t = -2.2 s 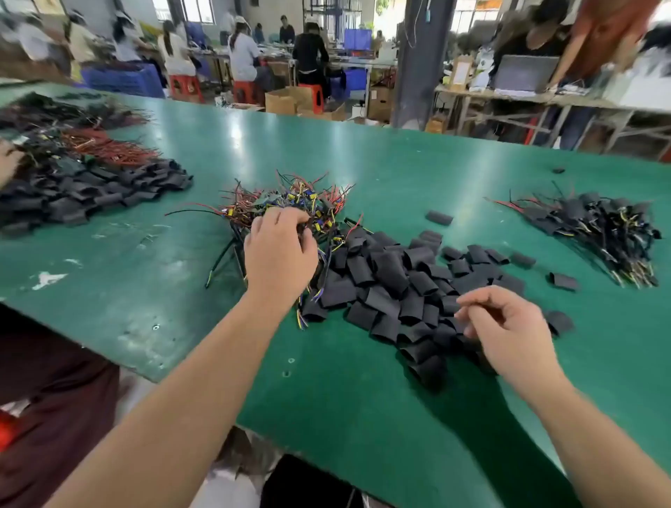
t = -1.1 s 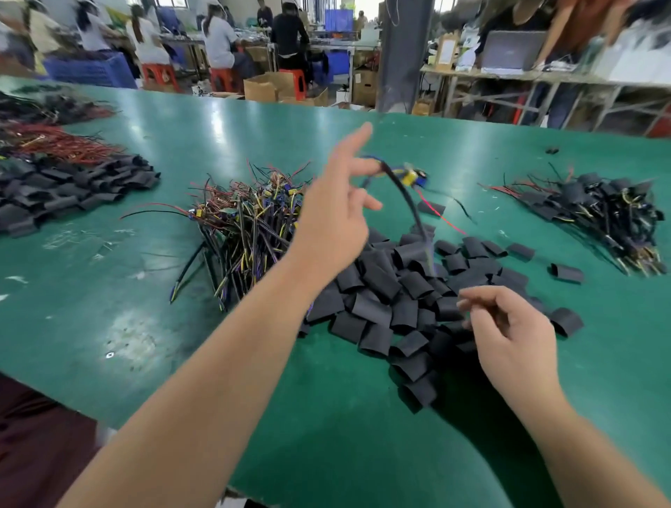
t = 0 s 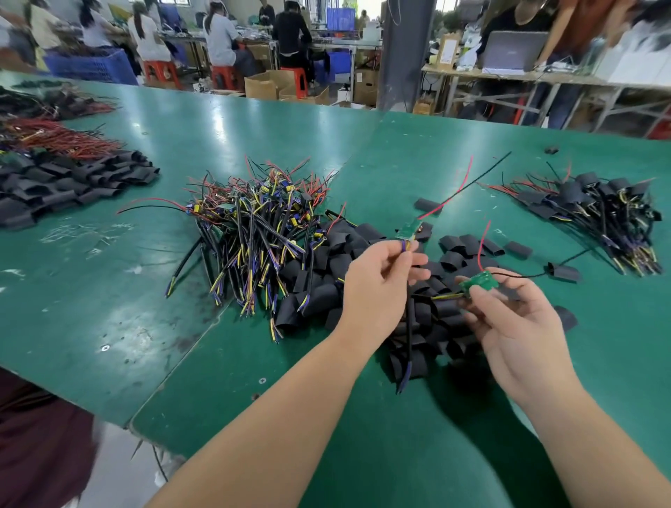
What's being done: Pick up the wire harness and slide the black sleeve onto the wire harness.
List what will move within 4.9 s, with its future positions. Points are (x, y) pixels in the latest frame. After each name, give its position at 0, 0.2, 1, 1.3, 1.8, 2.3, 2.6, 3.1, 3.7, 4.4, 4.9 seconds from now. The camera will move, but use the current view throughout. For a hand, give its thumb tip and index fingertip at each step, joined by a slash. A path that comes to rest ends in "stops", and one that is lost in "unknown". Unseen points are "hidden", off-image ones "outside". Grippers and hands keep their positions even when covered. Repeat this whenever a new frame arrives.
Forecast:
wire harness with circuit board: (409, 236) (399, 232) (453, 273) (452, 282) (490, 282) (498, 281) (482, 287) (457, 300) (402, 253) (424, 252) (450, 272)
wire harness with circuit board: (477, 284) (518, 277) (438, 287) (433, 291) (434, 284) (357, 187) (313, 245) stops
black sleeve: hidden hidden hidden hidden hidden hidden hidden hidden hidden (552, 280) (598, 274)
left hand: (403, 257)/(417, 250) (386, 251)/(405, 244) (426, 274)/(433, 271) (431, 282)/(460, 267) (426, 291)/(406, 292) (338, 190)/(334, 203) (404, 231)/(394, 255) (451, 292)/(453, 316) (403, 262)/(397, 242) (421, 262)/(421, 236) (450, 284)/(456, 253)
right hand: (471, 290)/(491, 283) (520, 279)/(532, 277) (481, 278)/(470, 257) (469, 285)/(465, 273) (509, 284)/(505, 273) (515, 285)/(518, 274) (497, 288)/(503, 278) (481, 285)/(483, 276) (389, 298)/(412, 297) (567, 266)/(556, 275) (634, 270)/(597, 262)

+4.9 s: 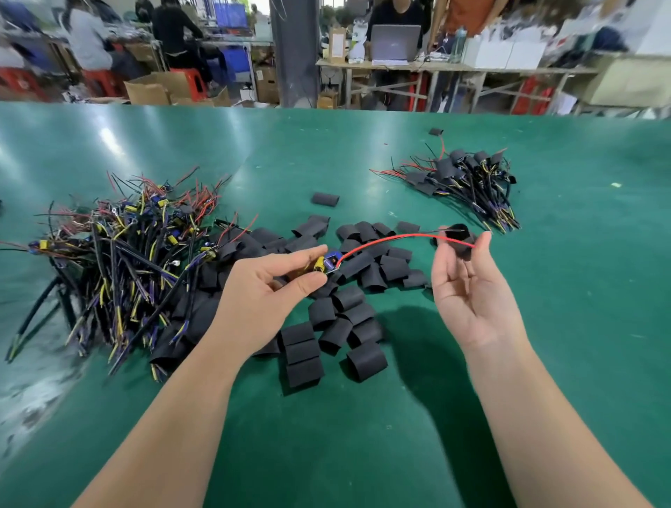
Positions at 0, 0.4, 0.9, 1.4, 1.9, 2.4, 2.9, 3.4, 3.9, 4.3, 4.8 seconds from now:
wire harness with circuit board: (325, 263) (322, 258) (337, 274) (349, 271) (355, 273) (354, 278) (341, 279) (506, 264) (517, 290) (527, 313) (527, 313)
wire harness with circuit board: (197, 257) (197, 257) (197, 257) (197, 257) (197, 257) (197, 257) (197, 257) (193, 248) (241, 224) (345, 272) (321, 259)
black sleeve: (456, 239) (470, 230) (443, 237) (388, 265) (386, 266) (379, 271) (364, 276) (492, 237) (503, 266) (512, 291) (512, 291)
left hand: (328, 275)/(327, 243) (319, 270)/(321, 241) (335, 284)/(335, 254) (339, 277)/(338, 249) (342, 270)/(359, 259) (341, 278)/(351, 273) (331, 277)/(336, 270) (230, 256)/(234, 243) (208, 226)/(216, 221) (302, 271)/(317, 257) (294, 266)/(296, 262)
right hand: (480, 231)/(454, 228) (495, 225)/(459, 213) (446, 238)/(450, 219) (389, 267)/(391, 257) (387, 266)/(384, 258) (385, 261)/(380, 267) (364, 271)/(357, 265) (503, 241)/(501, 236) (467, 264)/(458, 251) (354, 279)/(349, 258) (322, 295)/(329, 263)

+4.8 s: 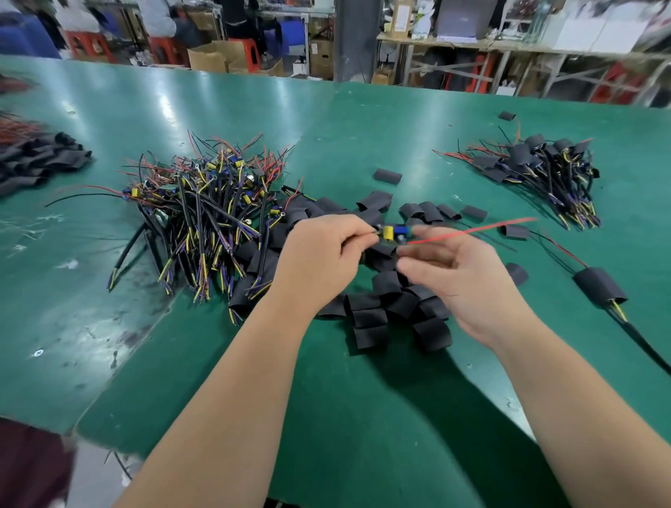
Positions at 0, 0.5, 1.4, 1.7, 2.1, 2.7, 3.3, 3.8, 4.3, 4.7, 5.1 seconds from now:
wire harness with circuit board: (391, 233) (335, 198) (362, 210) (374, 218) (387, 238) (389, 240) (406, 248) (404, 249) (404, 245) (402, 251) (402, 259)
black sleeve: hidden (348, 244) (489, 237) (517, 222) (527, 223) (509, 221) (449, 238) (442, 245) (454, 240) (445, 245) (435, 252)
left hand: (370, 234)/(371, 231) (320, 206)/(324, 214) (343, 219)/(351, 225) (354, 224)/(362, 230) (365, 240)/(371, 240) (367, 242)/(374, 247) (391, 253)/(395, 262) (386, 246)/(391, 255) (388, 245)/(392, 254) (387, 251)/(387, 262) (394, 257)/(390, 269)
right hand: (396, 265)/(404, 235) (337, 253)/(353, 225) (507, 223)/(509, 234) (535, 213)/(510, 213) (549, 212)/(524, 212) (540, 214)/(520, 216) (447, 242)/(443, 233) (445, 255)/(439, 232) (454, 250)/(446, 224) (443, 251)/(438, 237) (433, 261)/(427, 248)

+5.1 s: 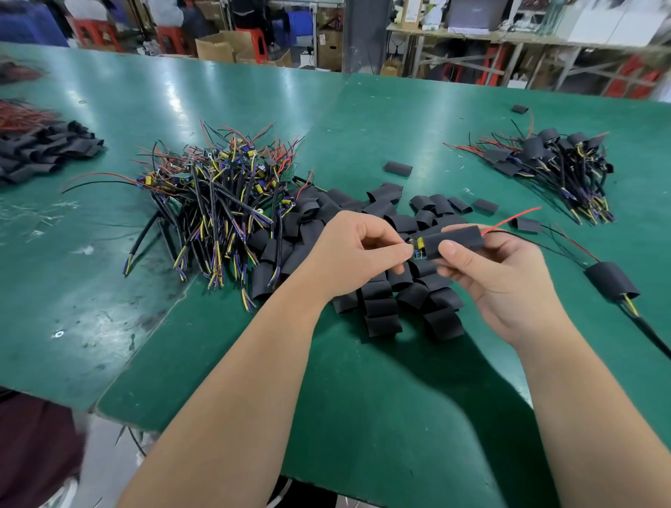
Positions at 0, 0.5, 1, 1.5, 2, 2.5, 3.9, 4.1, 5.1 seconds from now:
wire harness with circuit board: (418, 247) (420, 243) (506, 223) (594, 275) stops
wire harness with circuit board: hidden hidden hidden hidden hidden (259, 184) (363, 152) (375, 148) (377, 227)
black sleeve: (452, 241) (453, 244) (531, 211) (577, 253) stops
left hand: (408, 247)/(404, 258) (406, 242)/(407, 254) (352, 195)/(344, 208) (249, 210)/(241, 201) (356, 222)/(363, 230) (280, 198)/(259, 211) (365, 160)/(371, 185) (365, 158)/(382, 179) (365, 237)/(377, 205)
right hand: (449, 250)/(442, 237) (449, 262)/(443, 230) (525, 213)/(533, 213) (581, 254)/(594, 226) (418, 240)/(401, 234) (335, 262)/(320, 251) (366, 282)/(356, 252) (430, 255)/(414, 251) (397, 244)/(409, 224)

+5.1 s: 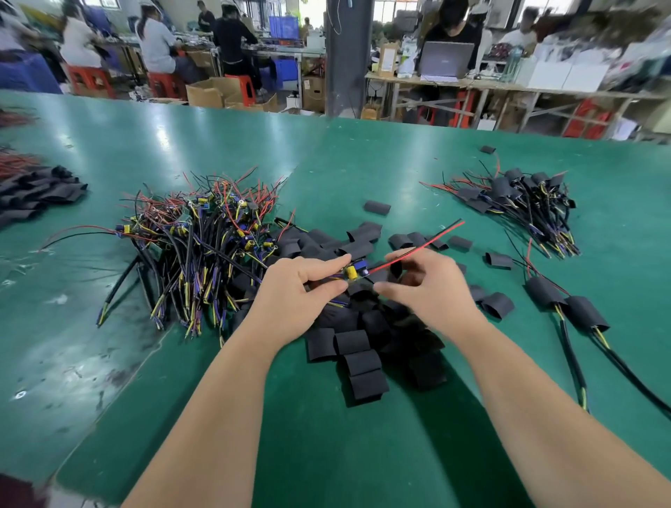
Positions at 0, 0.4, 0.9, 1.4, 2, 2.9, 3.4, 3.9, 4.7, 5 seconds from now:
wire harness with circuit board: (353, 271) (359, 281) (361, 280) (371, 281) (371, 288) (369, 299) (364, 294) (419, 264) hidden hidden
black sleeve: (404, 272) (507, 248) (508, 247) (420, 270) (409, 280) (405, 291) (388, 291) (446, 243) hidden hidden
left hand: (342, 282)/(353, 250) (345, 290)/(361, 260) (345, 290)/(362, 261) (359, 292)/(372, 264) (360, 292)/(366, 263) (359, 310)/(360, 298) (366, 303)/(364, 291) (343, 253)/(337, 253) (196, 224)/(161, 216) (220, 229)/(187, 229)
right hand: (375, 285)/(385, 266) (540, 239)/(519, 247) (539, 235)/(521, 244) (428, 268)/(418, 250) (399, 289)/(398, 267) (396, 307)/(390, 271) (382, 303)/(378, 280) (441, 256)/(446, 242) (513, 290)/(508, 276) (493, 284)/(485, 273)

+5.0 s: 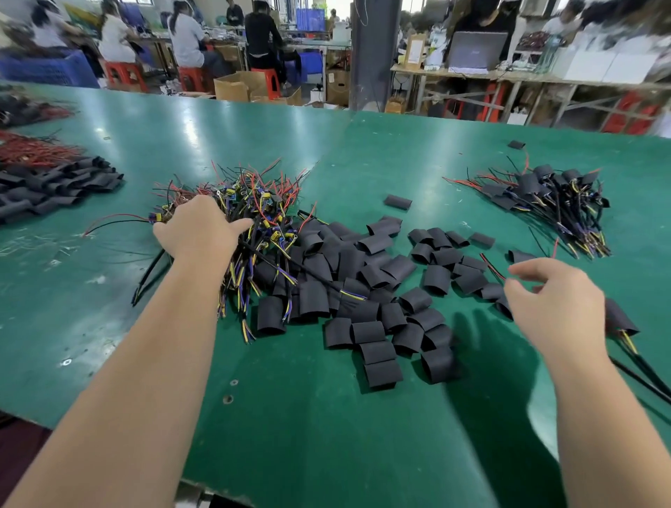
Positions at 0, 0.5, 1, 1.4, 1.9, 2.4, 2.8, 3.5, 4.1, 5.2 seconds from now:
wire harness with circuit board: hidden (318, 171) (415, 265) (409, 272) (404, 255) (392, 255) (395, 256) (351, 249) (351, 245) (364, 256)
black sleeve: hidden hidden hidden hidden hidden hidden hidden (360, 304) (445, 279) (497, 246)
left hand: (245, 219)/(214, 218) (288, 193)/(300, 197) (396, 263)/(402, 282) (387, 267)/(396, 272) (386, 261)/(383, 258) (376, 270)/(370, 266) (379, 263)/(381, 266) (341, 254)/(348, 262) (334, 247)/(342, 254) (344, 257)/(354, 264)
right hand: (514, 281)/(506, 270) (437, 279)/(431, 259) (433, 261)/(432, 255) (428, 264)/(426, 261) (422, 248)/(423, 250) (408, 246)/(410, 251) (415, 249)/(413, 248) (346, 308)/(360, 289) (427, 273)/(471, 295) (507, 245)/(499, 234)

